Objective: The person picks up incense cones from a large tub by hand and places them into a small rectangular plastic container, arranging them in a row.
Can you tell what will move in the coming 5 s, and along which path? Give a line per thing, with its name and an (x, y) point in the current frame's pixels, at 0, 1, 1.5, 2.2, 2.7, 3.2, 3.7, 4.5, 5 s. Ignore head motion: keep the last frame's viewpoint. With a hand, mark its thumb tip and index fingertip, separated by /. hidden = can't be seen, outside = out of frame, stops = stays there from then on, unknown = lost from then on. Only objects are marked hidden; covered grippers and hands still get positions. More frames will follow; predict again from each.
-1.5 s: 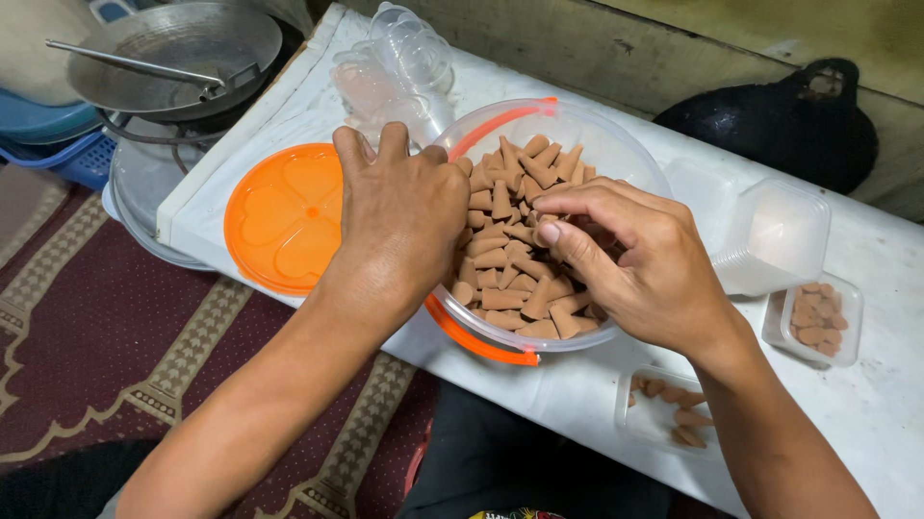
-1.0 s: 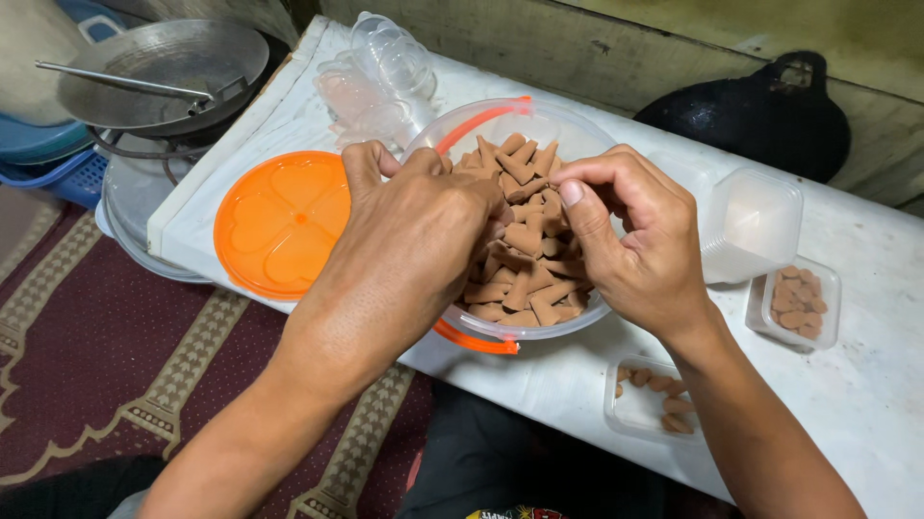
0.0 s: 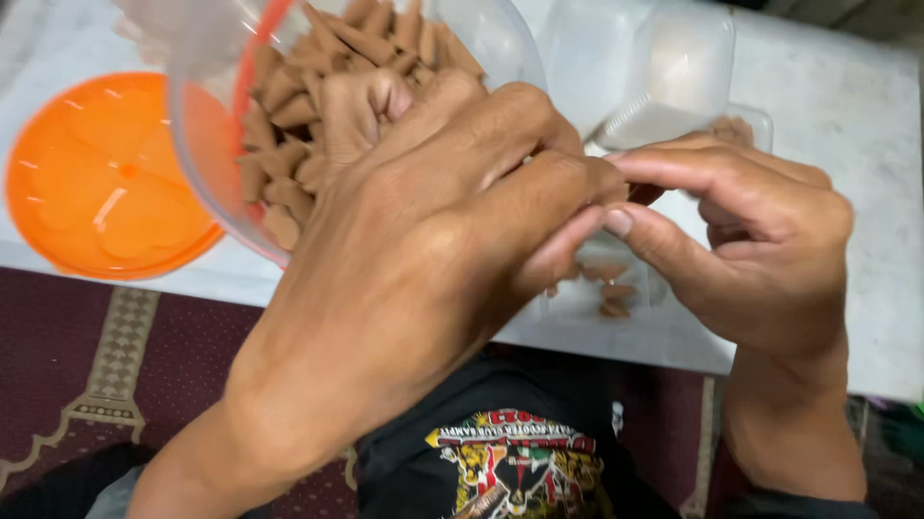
brown incense cone: (635, 192) (550, 292) stops
brown incense cone: hidden hidden hidden hidden hidden (437, 178) (625, 213) (607, 287) (572, 291)
left hand: (596, 212)/(618, 190) (568, 308)/(558, 234) (570, 309)/(559, 238) (567, 318)/(579, 290) (350, 113)/(359, 76) (331, 83)/(347, 46) (386, 119)/(430, 76) (548, 245)/(557, 215) (556, 241)/(567, 218)
right hand: (601, 209)/(620, 167) (565, 299)/(560, 288) (576, 302)/(558, 276) (601, 285)/(595, 275) (482, 191)/(442, 182) (444, 190)/(439, 190) (618, 223)/(629, 191) (618, 287)/(618, 271) (579, 289)/(571, 292)

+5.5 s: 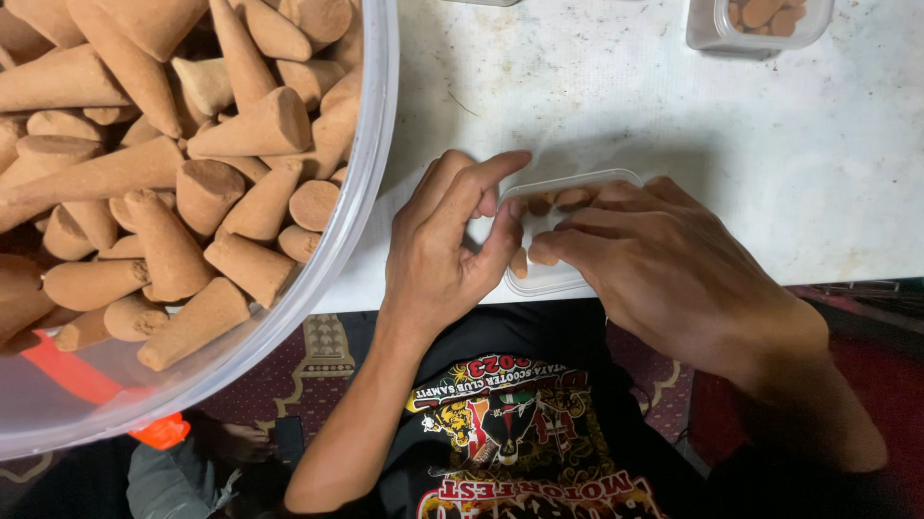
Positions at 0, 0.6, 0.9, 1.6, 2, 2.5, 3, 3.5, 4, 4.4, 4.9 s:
left hand: (511, 198)/(524, 163) (509, 198)/(525, 164) (508, 198)/(522, 163) (470, 281)/(514, 256) unknown
right hand: (566, 261)/(531, 258) (557, 253)/(530, 268) (600, 245)/(570, 219) (586, 242)/(575, 223) (357, 366)/(281, 314) (236, 165)/(299, 173) (121, 170)/(104, 129) (40, 331)/(107, 320) unknown

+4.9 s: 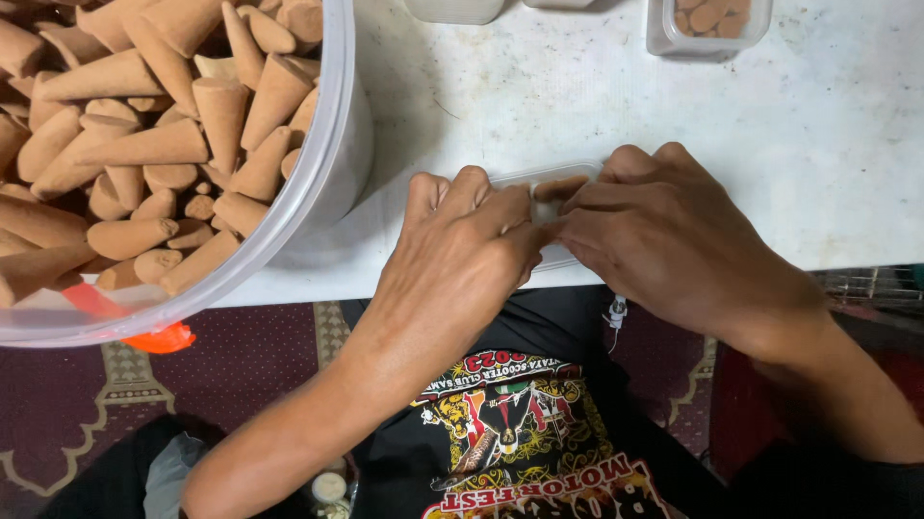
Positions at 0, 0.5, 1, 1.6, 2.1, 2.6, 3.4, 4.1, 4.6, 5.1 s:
left hand: (532, 242)/(569, 195) (516, 237)/(511, 252) (502, 231)/(511, 251) (530, 236)/(515, 262) (516, 232)/(517, 251) (509, 239)/(509, 255) (516, 206)/(530, 184) (475, 205)/(467, 157) (487, 236)/(479, 181) (503, 238)/(494, 168)
right hand: (562, 236)/(570, 248) (562, 243)/(580, 262) (561, 250)/(568, 262) (558, 250)/(566, 264) (555, 250)/(571, 259) (562, 248)/(571, 250) (583, 210)/(559, 196) (605, 205)/(598, 191) (614, 246)/(597, 214) (622, 263)/(598, 191)

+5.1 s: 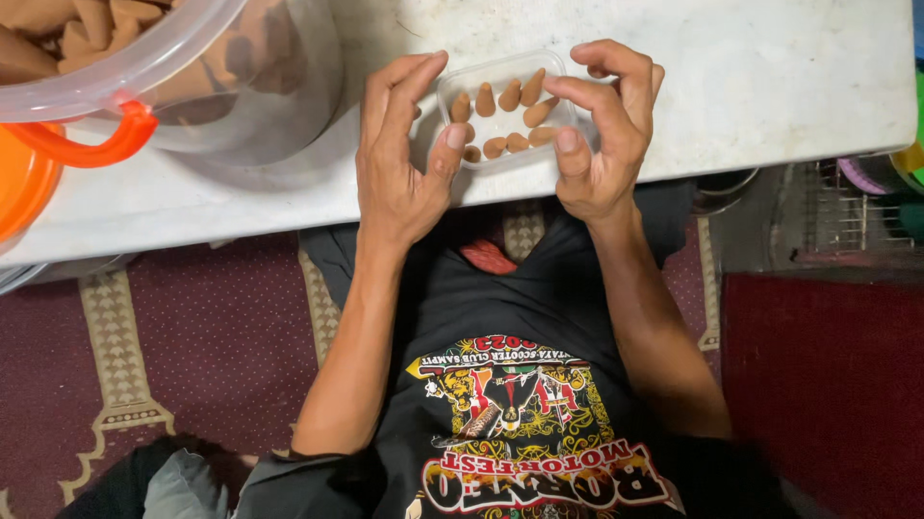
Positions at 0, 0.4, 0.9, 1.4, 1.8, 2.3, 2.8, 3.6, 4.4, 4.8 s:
left hand: (457, 122)/(443, 60) (455, 122)/(445, 67) (451, 123)/(435, 64) (452, 131)/(434, 62) (451, 93)/(424, 45) (439, 86)/(437, 44) (437, 75)/(431, 36) (450, 75)/(451, 37) (451, 71)/(449, 33) (438, 71)/(432, 31)
right hand: (571, 129)/(546, 81) (572, 123)/(538, 81) (586, 142)/(526, 94) (594, 128)/(526, 85) (580, 92)/(566, 78) (572, 92)/(567, 79) (543, 108)/(542, 88) (532, 53)/(544, 61) (542, 79)/(539, 69) (521, 73)/(521, 70)

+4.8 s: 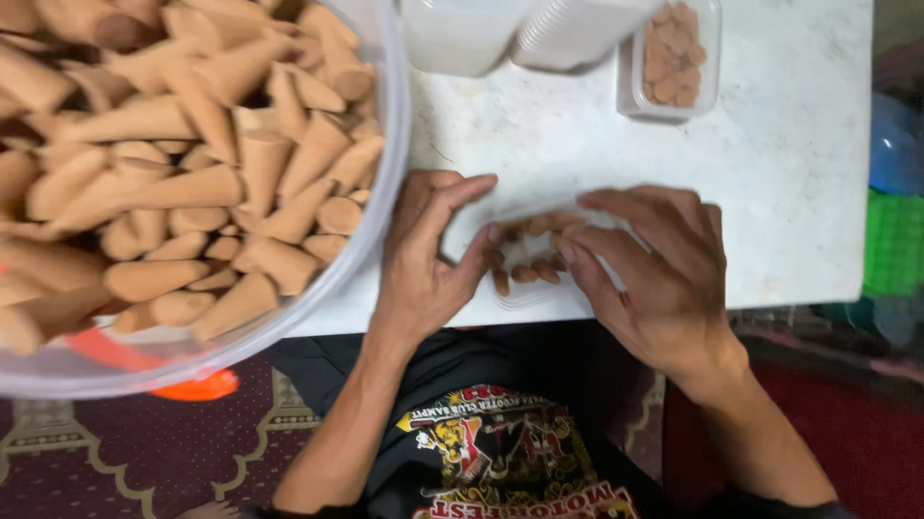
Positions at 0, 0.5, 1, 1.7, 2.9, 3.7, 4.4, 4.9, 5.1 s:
brown incense cone: hidden hidden hidden hidden hidden (30, 192) (241, 193) (622, 237) (601, 247)
brown incense cone: hidden hidden hidden hidden hidden hidden outside (497, 262) (570, 261)
left hand: (491, 223)/(489, 183) outside/(382, 467) unknown
right hand: (571, 240)/(572, 237) (505, 243)/(499, 229) (282, 107)/(276, 78) (180, 146)/(140, 101) (56, 270)/(189, 269) (83, 200)/(50, 153) (278, 189)/(280, 166) (649, 242)/(650, 226) (623, 253)/(629, 240)

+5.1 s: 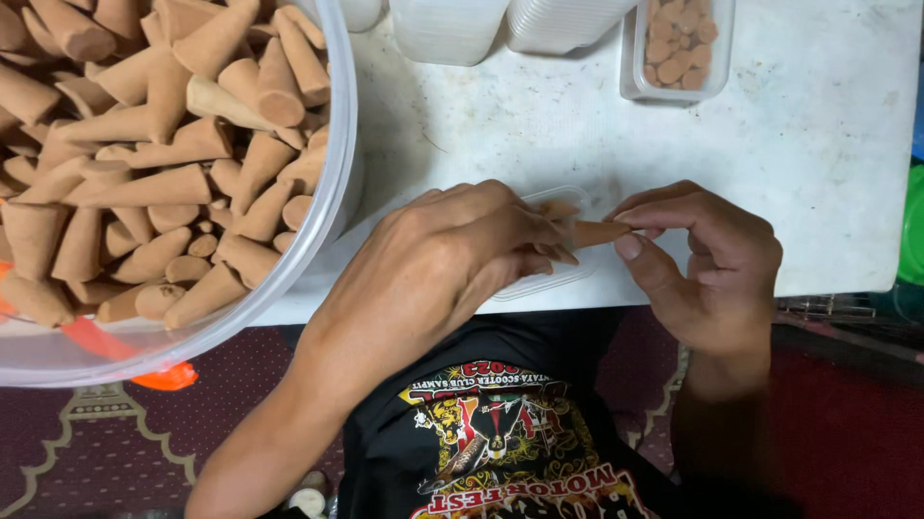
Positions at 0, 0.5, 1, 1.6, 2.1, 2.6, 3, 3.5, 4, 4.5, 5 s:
brown incense cone: (599, 232) (618, 237) (655, 190) (617, 236) (600, 239) (531, 245) (525, 241) hidden hidden hidden (519, 243)
brown incense cone: (554, 248) (497, 210) hidden hidden hidden hidden hidden (498, 251) stops
left hand: (543, 256)/(556, 244) (500, 227)/(488, 211) (444, 208)/(461, 175) (420, 205)/(444, 206) (413, 238)/(447, 225) (477, 255)/(491, 218) (476, 254)/(483, 220) (499, 262)/(509, 213) (451, 234)/(455, 201) (449, 231)/(456, 200) (450, 237)/(459, 207)
right hand: (621, 238)/(628, 224) (640, 236)/(643, 235) (677, 191)/(683, 196) (640, 246)/(634, 243) (616, 241)/(633, 208) (551, 252)/(540, 239) (525, 243)/(520, 242) (529, 267)/(530, 232) (520, 242)/(493, 242) (493, 259)/(496, 252) (554, 241)/(553, 232)

